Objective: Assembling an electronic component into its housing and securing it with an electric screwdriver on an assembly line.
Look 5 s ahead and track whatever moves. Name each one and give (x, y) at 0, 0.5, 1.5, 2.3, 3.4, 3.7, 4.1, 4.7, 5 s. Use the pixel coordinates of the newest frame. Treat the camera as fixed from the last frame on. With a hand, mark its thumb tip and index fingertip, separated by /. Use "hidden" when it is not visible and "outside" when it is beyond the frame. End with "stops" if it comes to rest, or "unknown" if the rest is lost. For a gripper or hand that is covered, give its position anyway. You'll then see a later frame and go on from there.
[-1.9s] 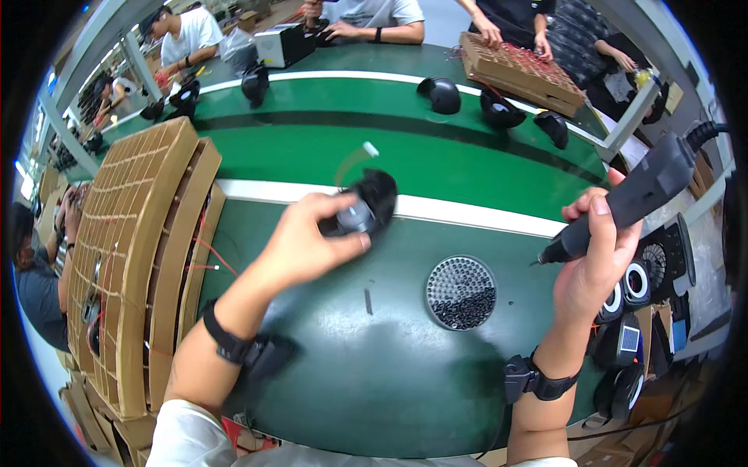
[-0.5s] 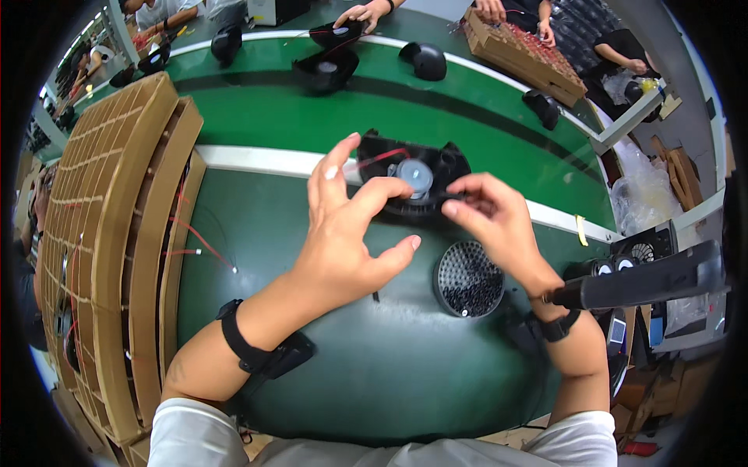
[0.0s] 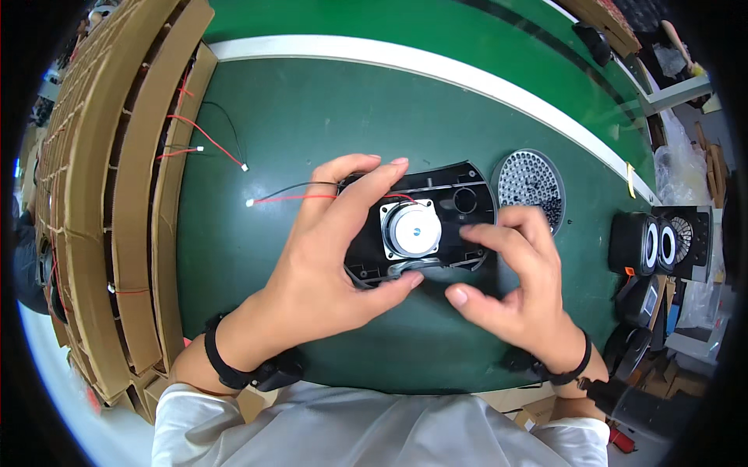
dark gray electric screwdriver: (654, 414) (654, 414) (654, 414) (654, 414) (654, 414) (654, 414) (654, 414) (632, 174) (618, 164)
left hand: (404, 275)/(404, 166) (398, 278)/(409, 169) (399, 284)/(411, 176) (382, 287)/(421, 245) (383, 287)/(425, 245) (381, 287)/(423, 241) (381, 289)/(417, 242) (383, 275)/(411, 230) unknown
right hand: (453, 295)/(472, 241) (433, 266)/(444, 208) (426, 260)/(437, 207) (431, 262)/(434, 211) (431, 259)/(435, 210) (466, 322)/(485, 298) (721, 275)/(720, 242) (667, 152)/(646, 146) (644, 141)/(626, 145)

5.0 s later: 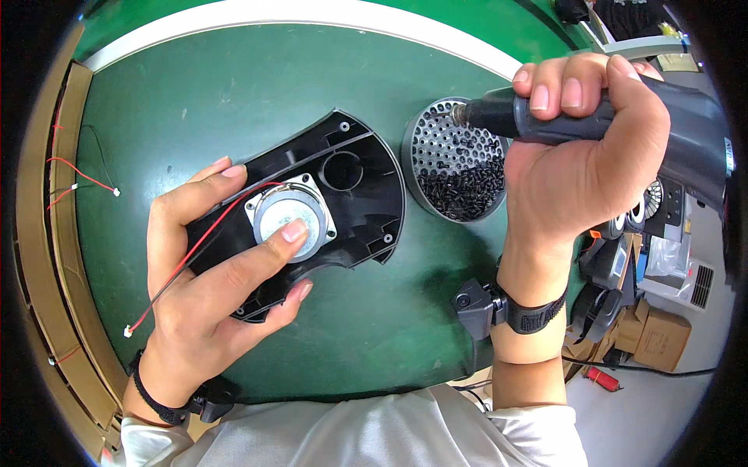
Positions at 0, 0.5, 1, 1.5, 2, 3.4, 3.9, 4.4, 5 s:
black plastic speaker housing: (303, 213) (304, 211) (289, 220) (269, 223) (268, 227) (284, 215) (279, 215) (249, 237) (243, 219)
round silver speaker driver with wires: (290, 220) (290, 220) (282, 224) (270, 225) (270, 228) (273, 225) (271, 224) (250, 236) (245, 227)
dark gray electric screwdriver: (614, 124) (608, 120) (638, 287) (540, 280) (507, 279) (619, 128) (605, 110) (649, 273) (394, 276)
right hand: (635, 89)/(606, 90) (634, 79)/(614, 72) unknown

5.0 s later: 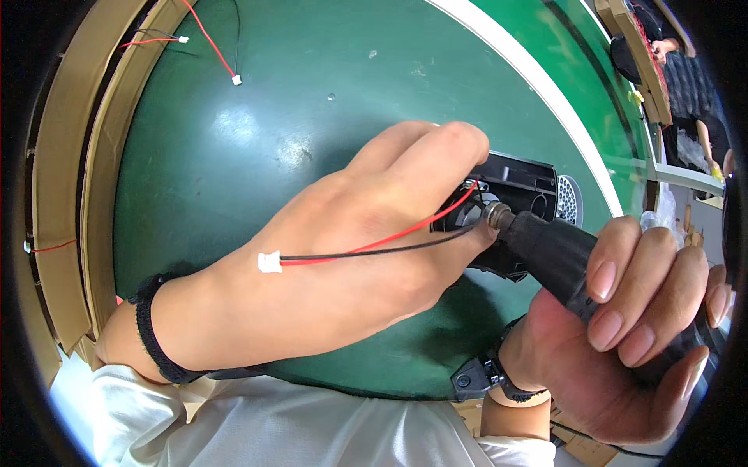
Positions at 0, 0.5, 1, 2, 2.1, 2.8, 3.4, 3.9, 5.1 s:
black plastic speaker housing: (500, 210) (499, 212) (502, 212) hidden hidden outside hidden hidden hidden
round silver speaker driver with wires: (475, 212) (487, 211) (486, 210) hidden hidden outside hidden hidden hidden
dark gray electric screwdriver: (608, 292) (600, 310) (596, 330) (707, 310) (703, 303) (697, 339) (679, 354) stops
round perforated screw tray: (567, 201) (567, 201) (567, 201) (567, 201) (567, 201) (567, 201) (567, 201) (593, 264) (556, 259)
left hand: (420, 292)/(469, 249) (429, 295)/(453, 257) (430, 290)/(458, 259) (481, 145)/(494, 89) (488, 122)/(493, 68) outside (504, 170)/(522, 150) (481, 229)/(549, 181) unknown
right hand: (688, 376)/(711, 289) (689, 380)/(713, 295) (678, 381)/(704, 304) (703, 298)/(710, 265) (700, 292)/(707, 263) (700, 303)/(712, 312) (558, 247)/(564, 246) (494, 262)/(582, 253) (479, 242)/(578, 241)

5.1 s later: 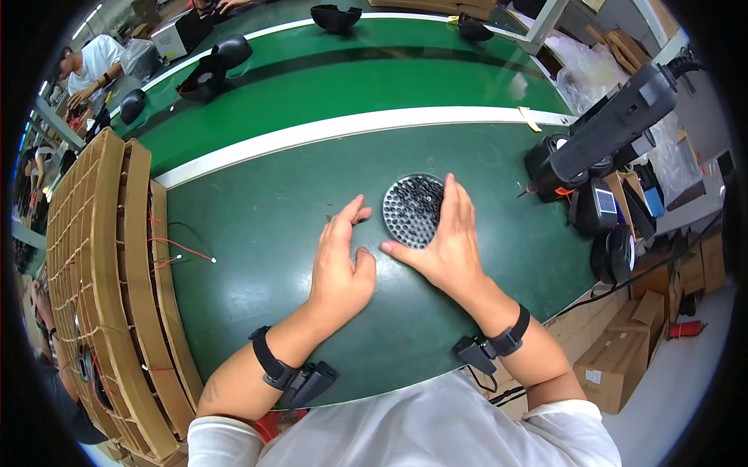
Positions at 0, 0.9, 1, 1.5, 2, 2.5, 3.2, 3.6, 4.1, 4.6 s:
round perforated screw tray: (417, 211) (420, 225) (421, 225) (413, 230) stops
right hand: (394, 246)/(455, 177) (406, 267)/(443, 173) (411, 267)/(438, 172) (402, 271)/(438, 184) (402, 290)/(420, 211) (409, 309)/(422, 231) (421, 325)/(419, 249) (412, 325)/(411, 242) (394, 321)/(394, 236) (406, 319)/(406, 236)

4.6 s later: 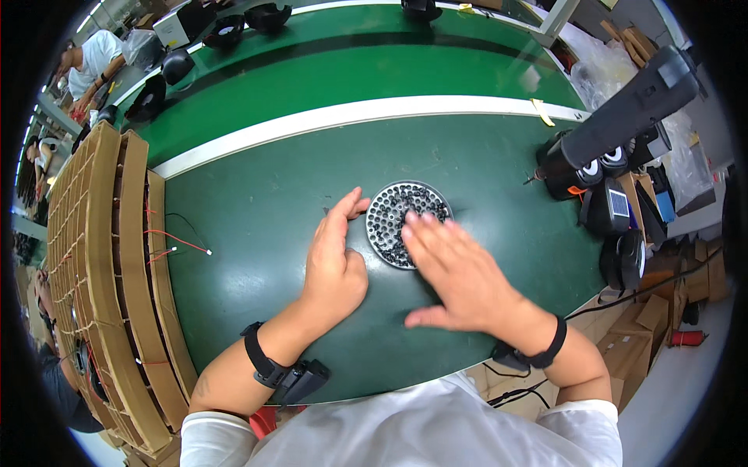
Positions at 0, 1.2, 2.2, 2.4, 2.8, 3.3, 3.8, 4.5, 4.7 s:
round perforated screw tray: (409, 224) (408, 227) (424, 211) (422, 208) (422, 209) (419, 217) (420, 227) stops
left hand: (342, 254)/(358, 191) (350, 252)/(359, 191) (344, 251)/(347, 186) (343, 252)/(349, 186) (350, 254)/(356, 187) (354, 252)/(361, 191) stops
right hand: (405, 318)/(409, 231) (399, 272)/(437, 175) (404, 250)/(462, 155) (403, 250)/(459, 156) (408, 257)/(454, 162) (415, 260)/(442, 168) (416, 279)/(406, 228) (423, 278)/(422, 199) (427, 273)/(428, 182)

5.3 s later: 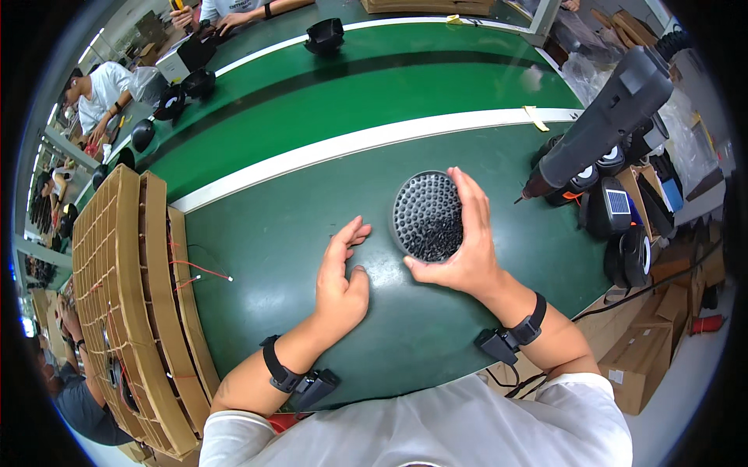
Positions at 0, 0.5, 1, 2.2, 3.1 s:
round perforated screw tray: (430, 217) (440, 206) (437, 206) (434, 201) (442, 186)
left hand: (356, 272)/(357, 218) (356, 271)/(359, 219) (358, 271)/(362, 219) (361, 270)/(362, 220) (373, 272)/(377, 222)
right hand: (417, 257)/(460, 168) (418, 247)/(469, 167) (419, 246)/(469, 165) (415, 234)/(467, 163) (440, 215)/(476, 155)

